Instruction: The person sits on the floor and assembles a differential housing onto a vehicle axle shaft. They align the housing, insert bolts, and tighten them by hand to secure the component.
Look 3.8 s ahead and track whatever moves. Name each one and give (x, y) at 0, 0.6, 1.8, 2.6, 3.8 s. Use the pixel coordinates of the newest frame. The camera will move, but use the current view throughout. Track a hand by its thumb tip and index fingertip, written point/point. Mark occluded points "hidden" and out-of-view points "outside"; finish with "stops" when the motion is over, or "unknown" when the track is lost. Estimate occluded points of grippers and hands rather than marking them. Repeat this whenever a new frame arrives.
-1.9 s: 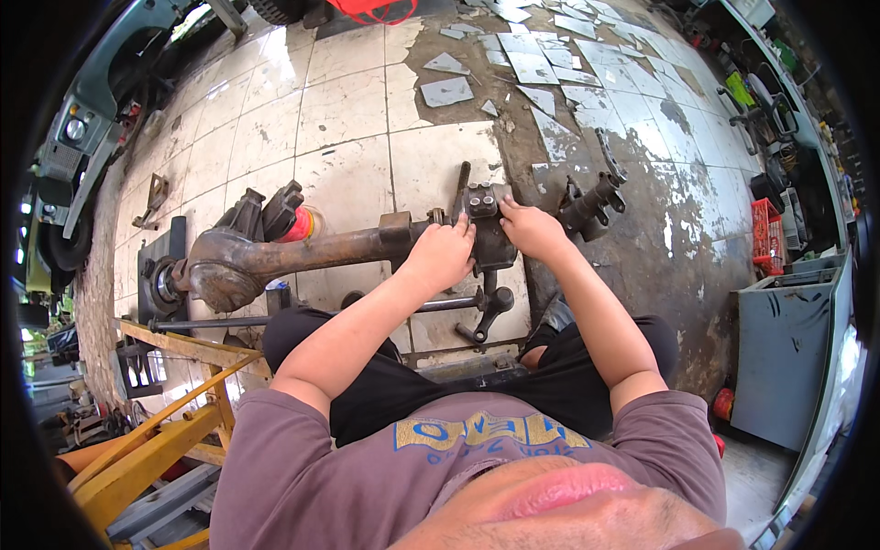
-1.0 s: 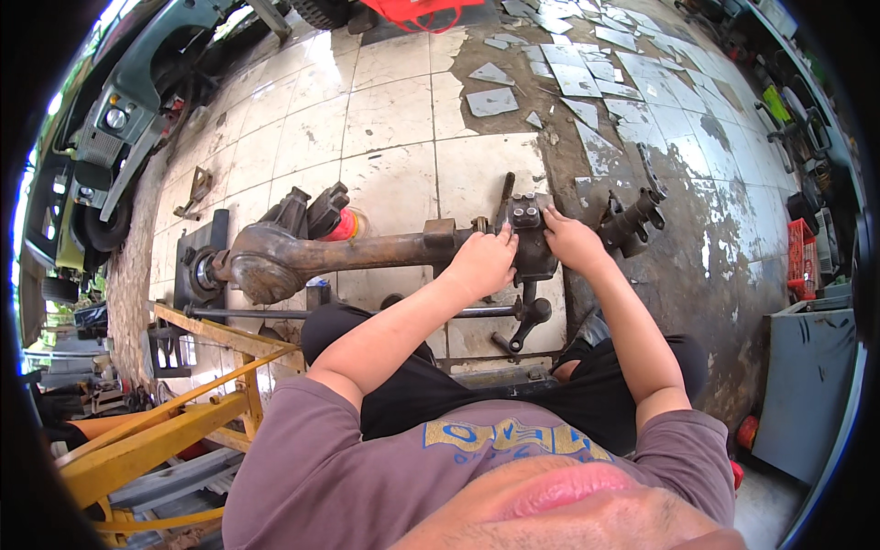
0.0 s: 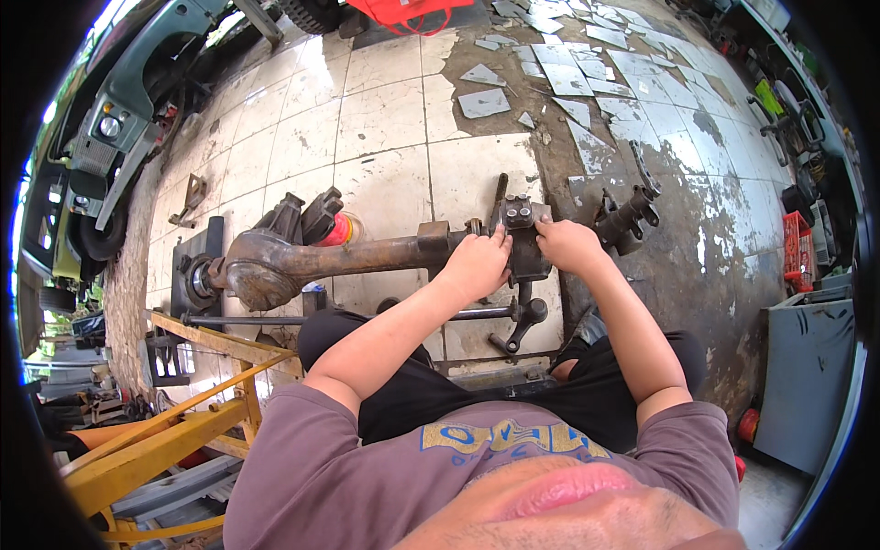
right hand: (544, 238)/(540, 219) (545, 236)/(540, 217) (544, 235)/(540, 216) (545, 235)/(545, 218) (560, 219)/(561, 202)

